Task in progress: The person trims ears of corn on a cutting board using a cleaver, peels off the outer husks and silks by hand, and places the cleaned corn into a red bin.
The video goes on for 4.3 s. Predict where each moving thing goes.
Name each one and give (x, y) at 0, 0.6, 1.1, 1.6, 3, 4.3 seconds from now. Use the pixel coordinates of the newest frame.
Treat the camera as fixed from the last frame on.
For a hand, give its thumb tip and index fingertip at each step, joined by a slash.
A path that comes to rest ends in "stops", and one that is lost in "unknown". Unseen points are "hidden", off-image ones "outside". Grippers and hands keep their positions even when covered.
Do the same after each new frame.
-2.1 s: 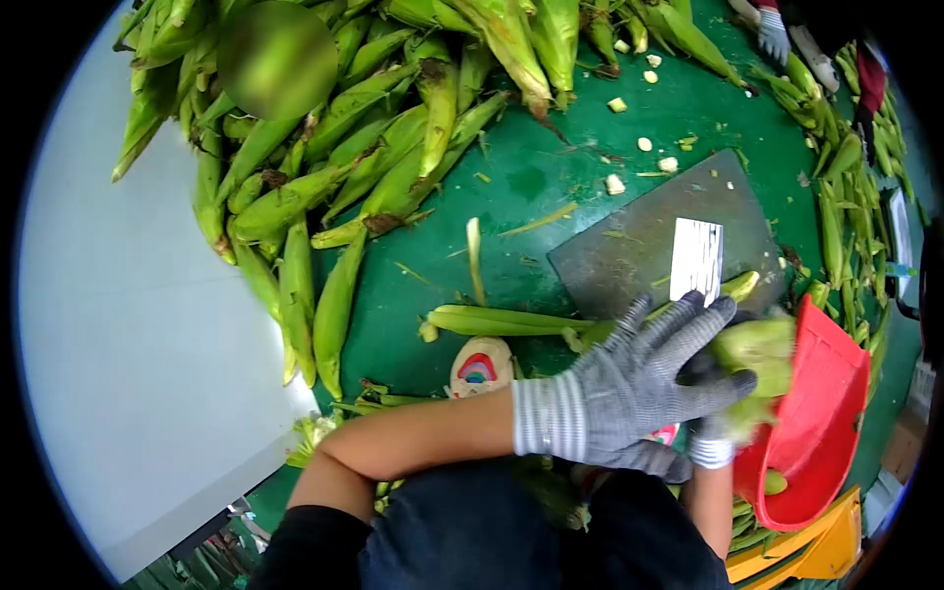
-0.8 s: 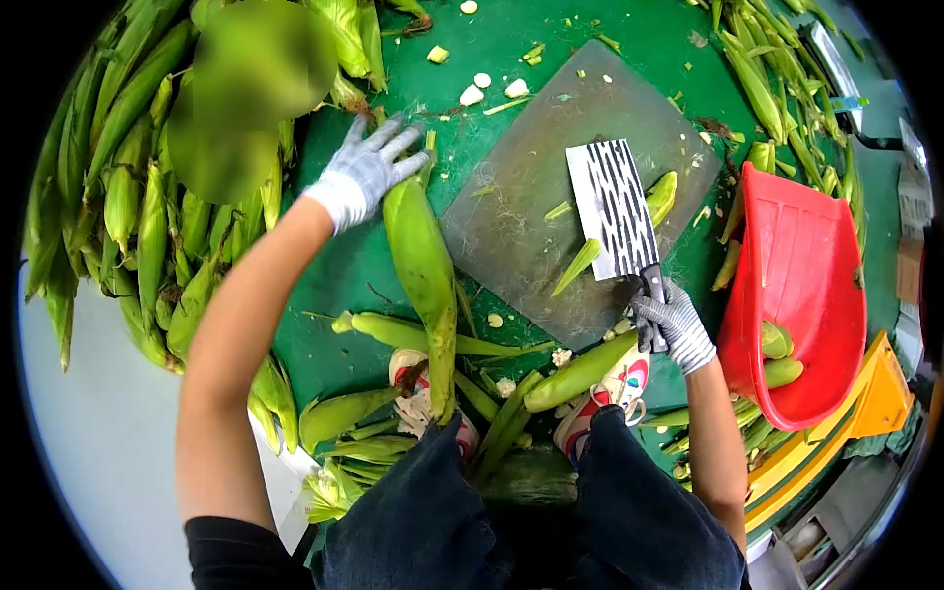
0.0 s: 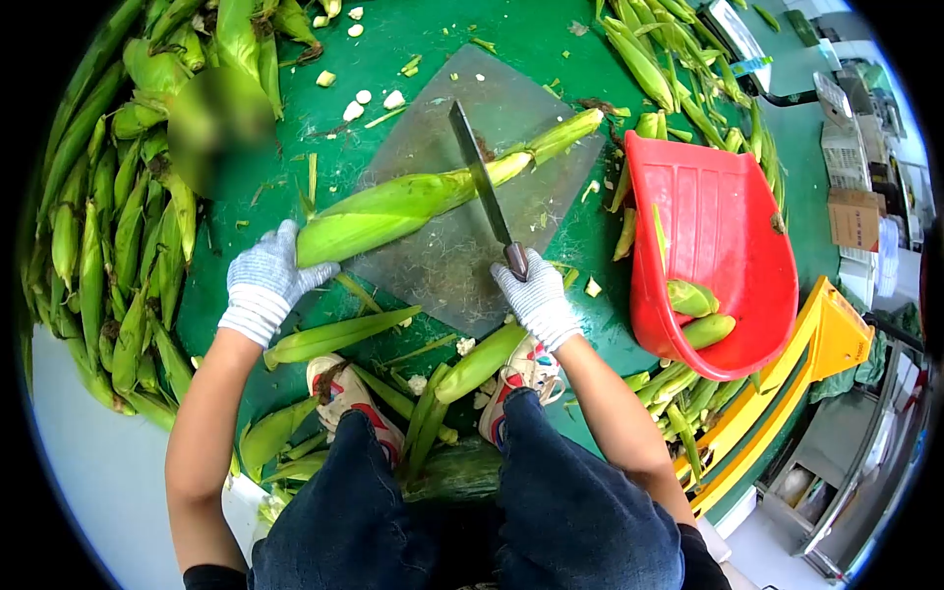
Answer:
cleaver with patterned blade: (485, 184) (488, 210) (558, 177) (494, 188) (471, 188) (425, 197)
long-stalked ear of corn: (386, 211) (378, 242) (387, 245) (387, 246) (332, 247) (322, 234)
left hand: (332, 269)/(288, 228) (328, 295)/(298, 270) (328, 286)/(317, 292) (322, 293)/(312, 278) (272, 222)/(307, 195) (276, 217)/(286, 223)
right hand: (495, 270)/(516, 269) (500, 288)/(505, 281) (565, 272)/(576, 262) (496, 265)/(507, 257) (464, 346)/(470, 343) (455, 253)/(458, 255)

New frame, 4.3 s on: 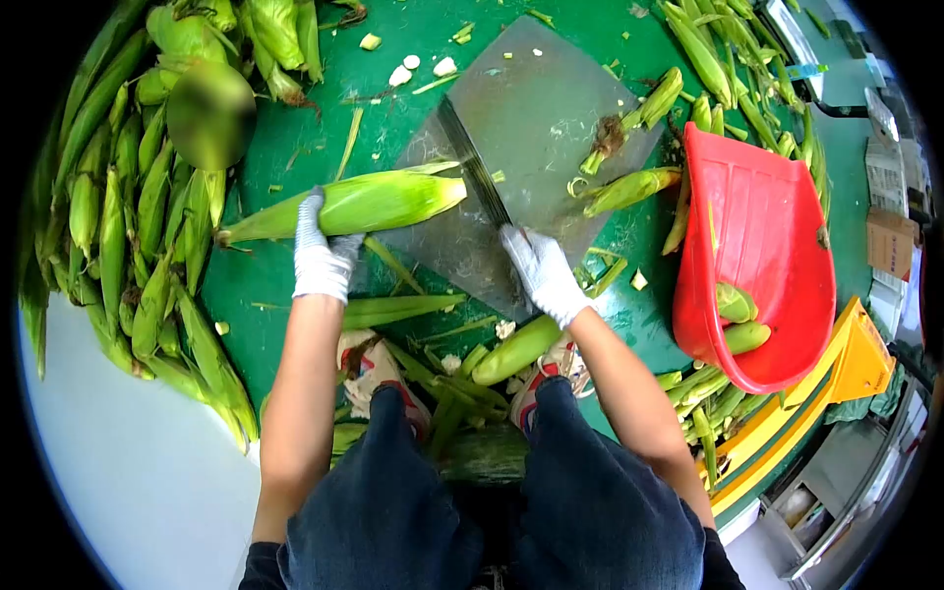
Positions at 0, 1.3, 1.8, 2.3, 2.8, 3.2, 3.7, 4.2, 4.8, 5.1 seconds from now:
cleaver with patterned blade: (476, 171) (524, 219) (510, 190) (477, 186) (499, 173) (509, 156) stops
long-stalked ear of corn: (361, 204) (446, 211) (431, 217) (388, 268) (397, 285) (474, 251) (344, 294) (383, 271) (569, 239) (791, 280)
green ear of corn: (214, 358) (214, 358) (214, 358) (214, 358) (214, 358) (214, 358) (214, 358) (214, 358) (214, 358) (199, 330)
left hand: (312, 184)/(323, 189) (447, 239)/(439, 188) (440, 249)/(430, 189) (444, 210)/(439, 228) (424, 267)/(438, 223) (483, 300)/(504, 211) (282, 306)/(292, 315) (321, 292)/(294, 262) (278, 446)/(275, 399) (202, 342)/(201, 338)
right hand: (506, 234)/(507, 235) (549, 285)/(551, 280) (544, 256)/(536, 255) (510, 247)/(513, 251) (538, 224)/(544, 239) (556, 256)/(531, 227) (351, 280)/(346, 287) (385, 259)/(429, 261) (729, 269)/(729, 211) (837, 356)/(833, 370)

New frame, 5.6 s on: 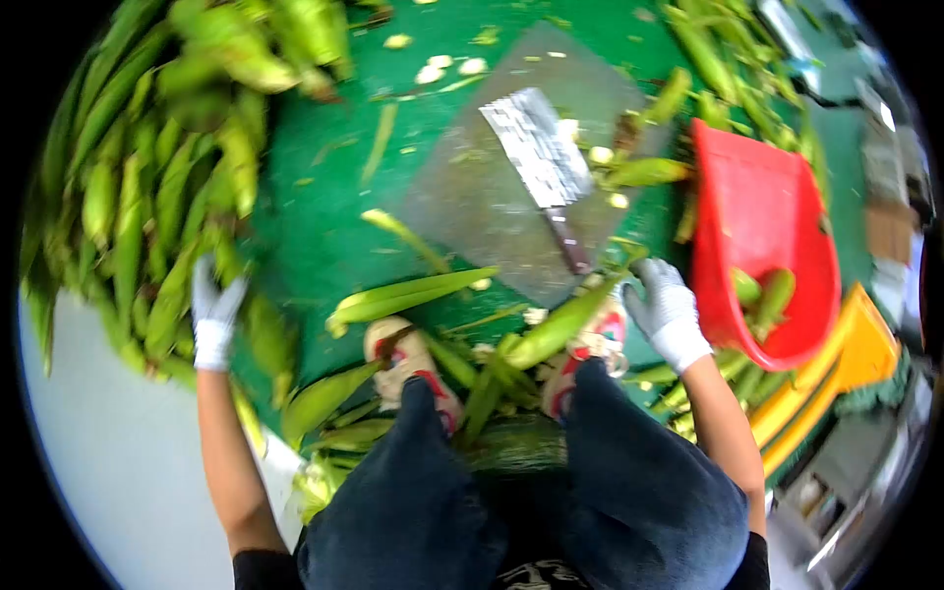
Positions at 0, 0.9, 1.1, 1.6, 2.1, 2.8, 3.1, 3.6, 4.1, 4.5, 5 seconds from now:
cleaver with patterned blade: (540, 156) (547, 173) (559, 141) (541, 163) (592, 141) (605, 169) (605, 168) (519, 150) (508, 141) (570, 140) (553, 171)
green ear of corn: (263, 324) (433, 204) (429, 198) (431, 203) (388, 222) (389, 195) (414, 201) (430, 214) (428, 210) (417, 222) (481, 208)
left hand: (239, 282)/(220, 253) (333, 228)/(344, 232) (330, 215)/(340, 218) (334, 223)/(353, 225) (288, 244)/(305, 248) (273, 226)/(290, 226) (321, 219)/(334, 225) (335, 246)/(342, 246) (346, 255)/(358, 258) (325, 171)/(322, 179) (471, 238)/(466, 183)
right hand: (630, 292)/(638, 267) (565, 263)/(581, 268) (577, 240)/(587, 236) (552, 256)/(560, 253) (560, 233)/(560, 168) (546, 340)/(538, 316) (614, 224)/(629, 220) (544, 210)/(551, 203) (531, 200)/(539, 193) (590, 197)/(594, 189) (576, 242)/(588, 238)

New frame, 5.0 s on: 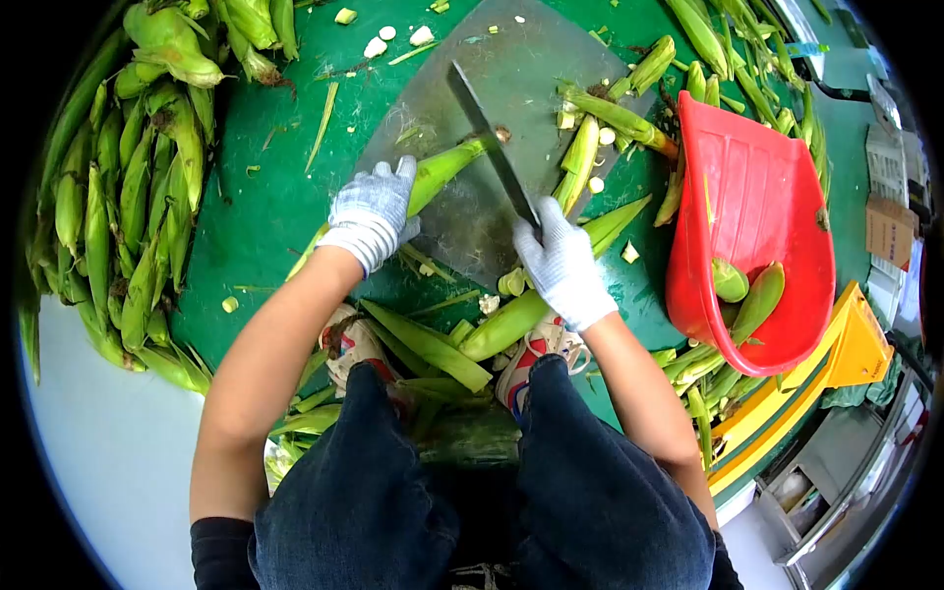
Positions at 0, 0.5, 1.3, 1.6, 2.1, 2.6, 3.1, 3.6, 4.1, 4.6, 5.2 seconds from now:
cleaver with patterned blade: (494, 147) (461, 139) (519, 163) stops
green ear of corn: (413, 192) (419, 186) (400, 225) (374, 227) (345, 223) (350, 190) (417, 249) (424, 303) (448, 255) (425, 237) (434, 259)
left hand: (407, 223)/(403, 164) (411, 222)/(402, 169) (419, 264)/(375, 176) (384, 279)/(342, 193) (282, 242)/(268, 247) (260, 181)/(270, 186) (335, 259)/(329, 253) (369, 342)/(352, 335) (412, 333)/(377, 322) (380, 307)/(346, 305) (379, 325)/(353, 313)
right hand: (520, 228)/(536, 223) (488, 201)/(500, 195) (370, 266)/(394, 267) (338, 242)/(337, 250) (333, 241)/(343, 256) (365, 193)/(358, 224) (371, 223)/(376, 205) (420, 292)/(456, 262) (394, 295)/(431, 316) (407, 277)/(424, 289) (430, 333)/(392, 188)

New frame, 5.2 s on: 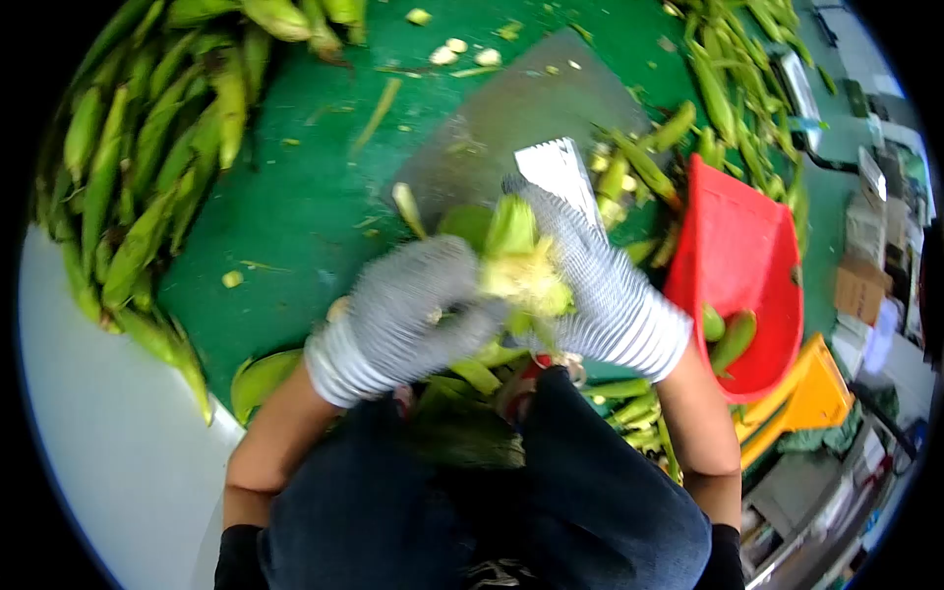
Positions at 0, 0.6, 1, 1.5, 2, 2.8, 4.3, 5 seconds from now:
cleaver with patterned blade: (562, 183) (562, 183) (562, 183) (562, 183) (571, 214) (557, 115) (527, 139) (588, 181)
green ear of corn: (519, 265) (535, 250) (612, 251) (732, 301) stops
ear of corn with brown silk: (265, 381) (295, 368) (278, 333) (338, 177) (399, 186) (435, 189) (429, 201) (438, 191)
left hand: (501, 313)/(480, 299) (264, 389)/(250, 349) (278, 366)/(268, 325) (219, 174)/(225, 165) (296, 214)/(305, 192) (391, 245)/(358, 233) (376, 230)/(366, 234) (402, 151)/(388, 87)
right hand: (522, 328)/(525, 198) (609, 302)/(623, 249) (640, 317)/(658, 291) (650, 289)/(663, 272) (602, 295)/(608, 277) (560, 238)/(574, 222) (544, 253)/(565, 249) (567, 263)/(572, 264)

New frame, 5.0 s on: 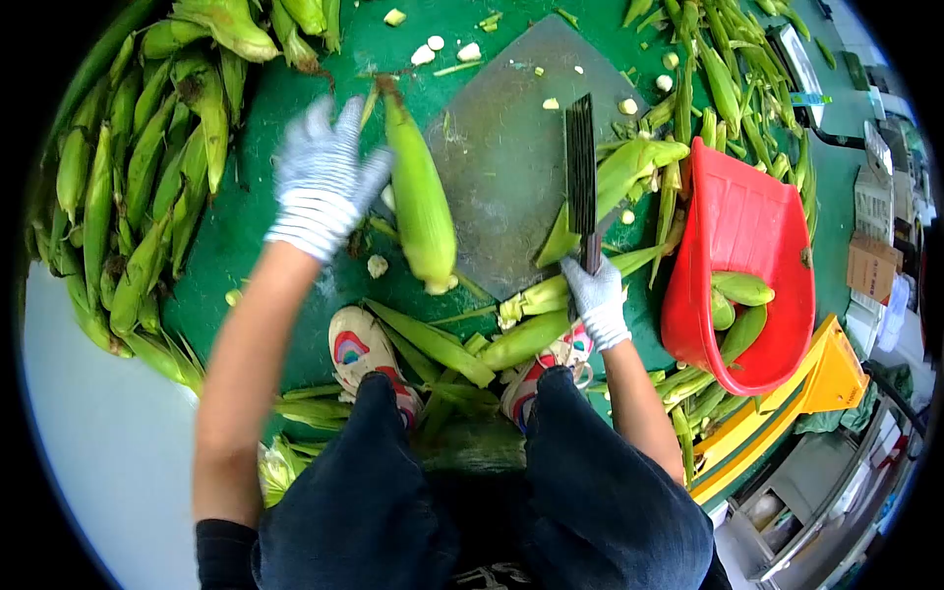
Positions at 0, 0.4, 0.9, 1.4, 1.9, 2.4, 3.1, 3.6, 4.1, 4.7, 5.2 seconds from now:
cleaver with patterned blade: (581, 174) (527, 147) (516, 177) (543, 138) (554, 130) stops
ear of corn with brown silk: (420, 199) (444, 185) (438, 189) (432, 253) (435, 208) (441, 233) (426, 256) (388, 234) (418, 286) (408, 282) (425, 270)
left hand: (379, 161)/(357, 97) (419, 230)/(432, 158) (414, 230)/(414, 165) (452, 212)/(447, 221) (445, 246)/(427, 177) (463, 267)/(447, 180) (453, 285)/(421, 215) (342, 244)/(334, 215) (407, 293)/(406, 271) (392, 318)/(368, 305) (380, 265)/(379, 273)
right hand: (564, 261)/(570, 262) (536, 262)/(552, 249) (532, 272)/(538, 276) (545, 265)/(565, 244) (572, 227)/(598, 220) (476, 249)/(467, 253) (474, 248)/(484, 244) (441, 239)/(438, 221) (450, 308)/(463, 283) (427, 316)/(416, 316) (455, 302)/(445, 276)

